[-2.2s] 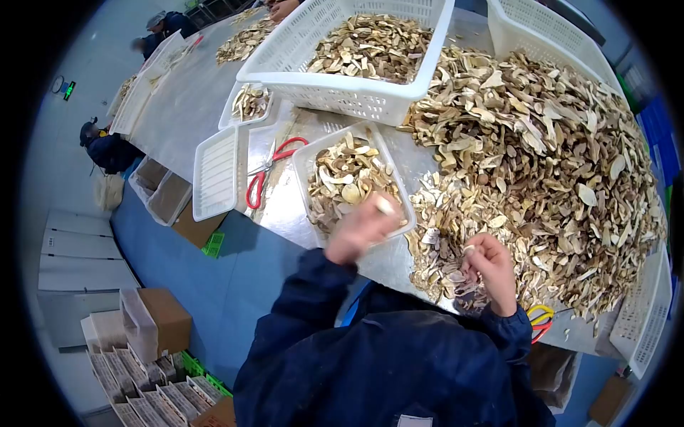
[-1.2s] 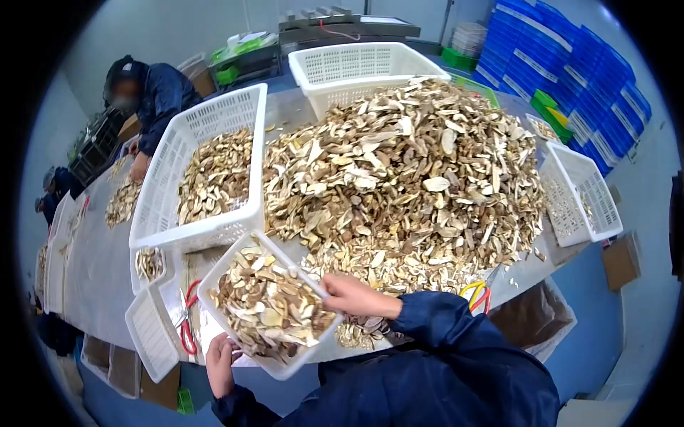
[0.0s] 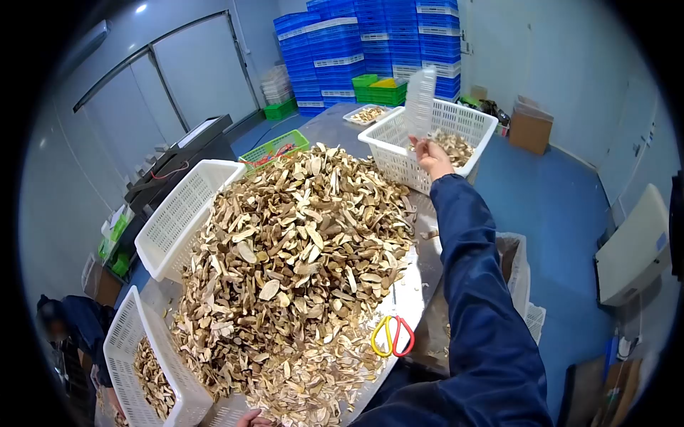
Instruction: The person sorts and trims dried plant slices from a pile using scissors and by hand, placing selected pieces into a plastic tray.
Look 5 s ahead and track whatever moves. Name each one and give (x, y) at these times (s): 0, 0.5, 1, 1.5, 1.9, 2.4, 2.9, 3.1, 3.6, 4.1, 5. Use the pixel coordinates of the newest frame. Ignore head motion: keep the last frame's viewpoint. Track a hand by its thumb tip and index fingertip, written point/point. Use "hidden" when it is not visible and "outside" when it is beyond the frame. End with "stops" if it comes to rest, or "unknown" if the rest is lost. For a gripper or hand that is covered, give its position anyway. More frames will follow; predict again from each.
small white plastic tray: (420, 102) (204, 376) outside outside outside outside outside stops
red and yellow handled scissors: (393, 325) (393, 325) (393, 325) (393, 325) (393, 325) (386, 307) (390, 311) (403, 308) (274, 405) (250, 408) (250, 408)
handful of dried plant scraps: (321, 384) (321, 384) (321, 384) (321, 384) (321, 384) (321, 384) (321, 384) (321, 384) (321, 384) (321, 384) (306, 358)
left hand: outside/(260, 412) (259, 419)/(256, 393) outside (333, 384)/(303, 385) (342, 418)/(302, 420) (340, 410)/(301, 410) outside (343, 419)/(303, 415) (355, 403)/(315, 395) (362, 392)/(316, 384) (305, 362)/(295, 351)
right hand: (420, 138)/(416, 135) (249, 353)/(243, 343) (332, 295)/(327, 296) (383, 266)/(378, 269) (425, 278)/(423, 271) (404, 314)/(404, 295) (401, 319)/(405, 294) (417, 313)/(422, 289) (286, 401)/(264, 397) (308, 332)/(302, 318) (310, 347)/(302, 341)

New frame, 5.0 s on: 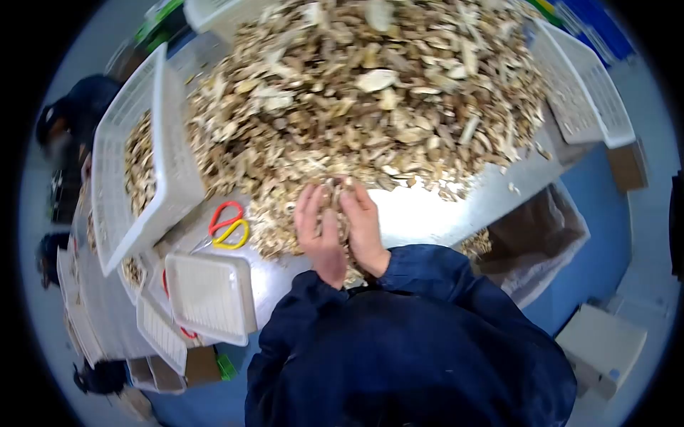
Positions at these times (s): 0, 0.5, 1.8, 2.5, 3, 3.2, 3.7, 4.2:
handful of dried plant scraps: (338, 219) (541, 244) hidden hidden hidden hidden hidden hidden
handful of dried plant scraps: (276, 219) (276, 219) (276, 219) (276, 219) (276, 219) (276, 219) (276, 219) (301, 207)
left hand: (325, 213)/(318, 189) (543, 272)/(557, 230) (369, 308)/(382, 292) (371, 303)/(381, 285) (358, 265)/(366, 242) (346, 248)/(368, 239) (234, 277)/(204, 274) (302, 219)/(265, 201)
right hand: (342, 194)/(335, 178) (555, 252)/(550, 234) (399, 232)/(397, 221) (421, 235)/(417, 229) (462, 264)/(453, 251) (372, 271)/(356, 252) (356, 262)/(350, 263) (298, 211)/(288, 184)

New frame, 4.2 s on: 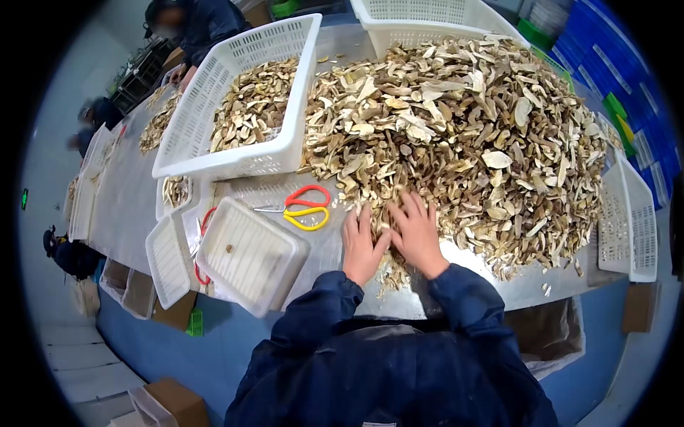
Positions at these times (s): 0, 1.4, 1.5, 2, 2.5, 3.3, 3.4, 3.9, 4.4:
handful of dried plant scraps: (385, 226) (395, 226) (397, 232) (522, 288) (521, 331) hidden hidden hidden hidden
handful of fine dried plant crumbs: hidden hidden hidden hidden (404, 244) (397, 221) (399, 234) (388, 228) (391, 249)
left hand: (388, 237)/(366, 206) (388, 224)/(383, 206) (388, 228)/(384, 210) (523, 280)/(525, 263) (475, 335)/(498, 295) (417, 272)/(412, 239) (400, 281)/(385, 242) (385, 243)/(383, 211) (370, 283)/(357, 251)
right hand: (389, 228)/(393, 202) (409, 222)/(402, 209) (409, 226)/(404, 213) (525, 286)/(528, 274) (545, 351)/(551, 345) (417, 219)/(411, 201) (431, 227)/(426, 208) (388, 246)/(400, 218) (422, 266)/(423, 244)

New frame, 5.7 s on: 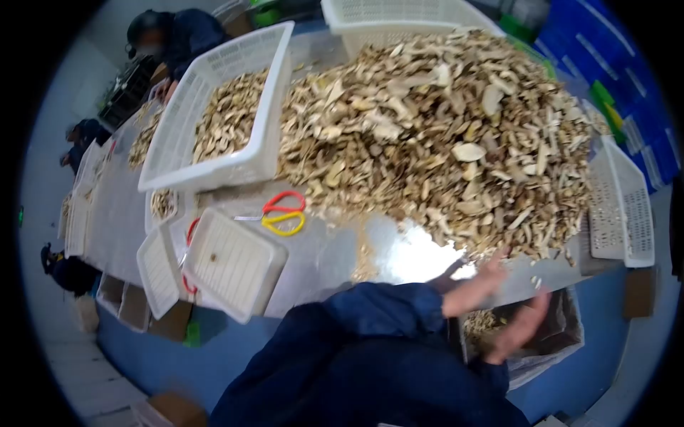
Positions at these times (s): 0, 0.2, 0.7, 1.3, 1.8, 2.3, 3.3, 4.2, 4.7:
red and yellow handled scissors: (273, 216) (273, 216) (273, 216) (273, 216) (273, 216) (269, 213) (450, 294) (432, 284) (412, 292)
small pale dried slice: hidden hidden hidden hidden hidden hidden hidden (346, 227) (362, 260)
left hand: (503, 274)/(505, 256) (439, 231)/(455, 207) (317, 244)/(337, 233) (309, 227)/(313, 228) (322, 237)/(318, 222) (289, 223)/(286, 204) (377, 210)/(378, 199) (351, 219)/(357, 219) (374, 270)/(371, 253)
right hand: (523, 312)/(538, 293) (410, 263)/(419, 224) (391, 216)/(394, 203) (314, 183)/(303, 168) (433, 234)/(431, 224) (368, 253)/(357, 251) (463, 293)/(440, 274) (425, 290)/(419, 268) (396, 314)/(413, 273)

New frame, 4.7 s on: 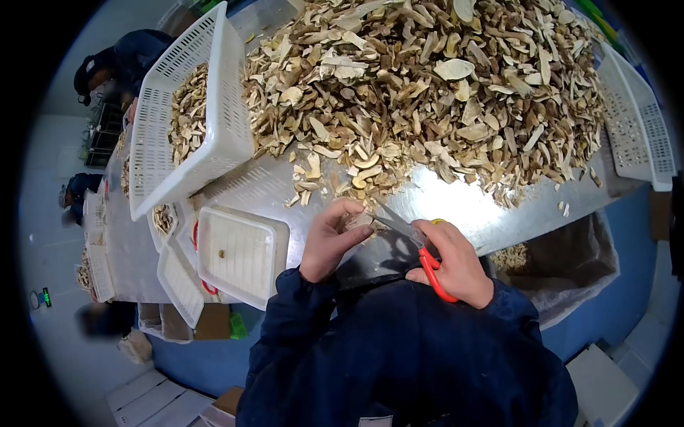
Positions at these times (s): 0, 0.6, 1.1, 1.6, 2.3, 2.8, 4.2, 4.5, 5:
red and yellow handled scissors: (423, 246) (419, 259) (429, 242) (430, 245) (420, 251) (422, 258) (427, 252) (432, 253) (425, 258)
small pale dried slice: (358, 221) (361, 233) (231, 253) stops
few yellowish dried slices: hidden hidden hidden hidden (369, 211) (345, 235) (373, 213) (356, 214) (378, 236)
left hand: (372, 232)/(364, 212) (370, 244)/(365, 228) (270, 235)/(255, 218) (296, 182)/(297, 176) (370, 221)/(370, 216) (349, 226)/(354, 218) (378, 211)/(376, 200) (358, 208)/(354, 198) (379, 243)/(380, 235)
right hand: (409, 276)/(419, 225) (405, 282)/(413, 247) (411, 259)/(418, 223) (413, 260)/(421, 228) (404, 276)/(412, 227) (407, 273)/(413, 249) (411, 268)/(426, 229) (414, 269)/(422, 240) (414, 282)/(421, 238)

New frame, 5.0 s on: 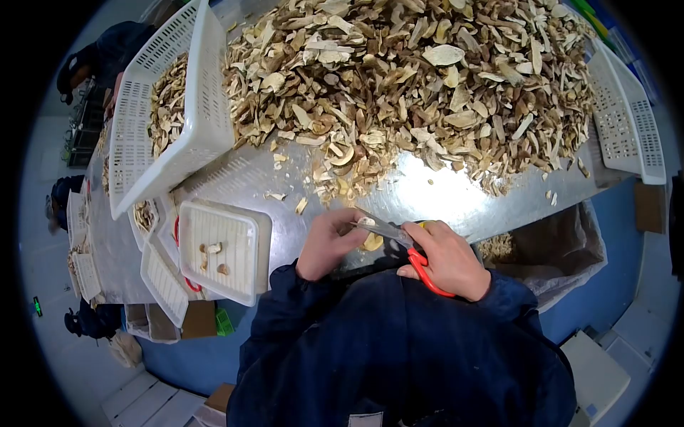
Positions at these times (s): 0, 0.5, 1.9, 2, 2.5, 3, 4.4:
red and yellow handled scissors: (414, 248) (415, 247) (416, 252) (429, 239) (447, 238) (439, 229) (436, 233)
few yellowish dried slices: (364, 225) (362, 227) (307, 237) (235, 241) (216, 236) stops
left hand: (365, 232)/(366, 225) (368, 237)/(366, 233) (307, 230)/(315, 234) (238, 234)/(235, 230) (354, 175)/(356, 160) (332, 181)/(335, 178) (335, 164)/(330, 154)
right hand: (403, 272)/(409, 227) (403, 270)/(408, 226) (403, 269)/(410, 236) (412, 256)/(421, 222) (427, 248)/(440, 219) (422, 239)/(432, 213) (419, 241)/(429, 214)

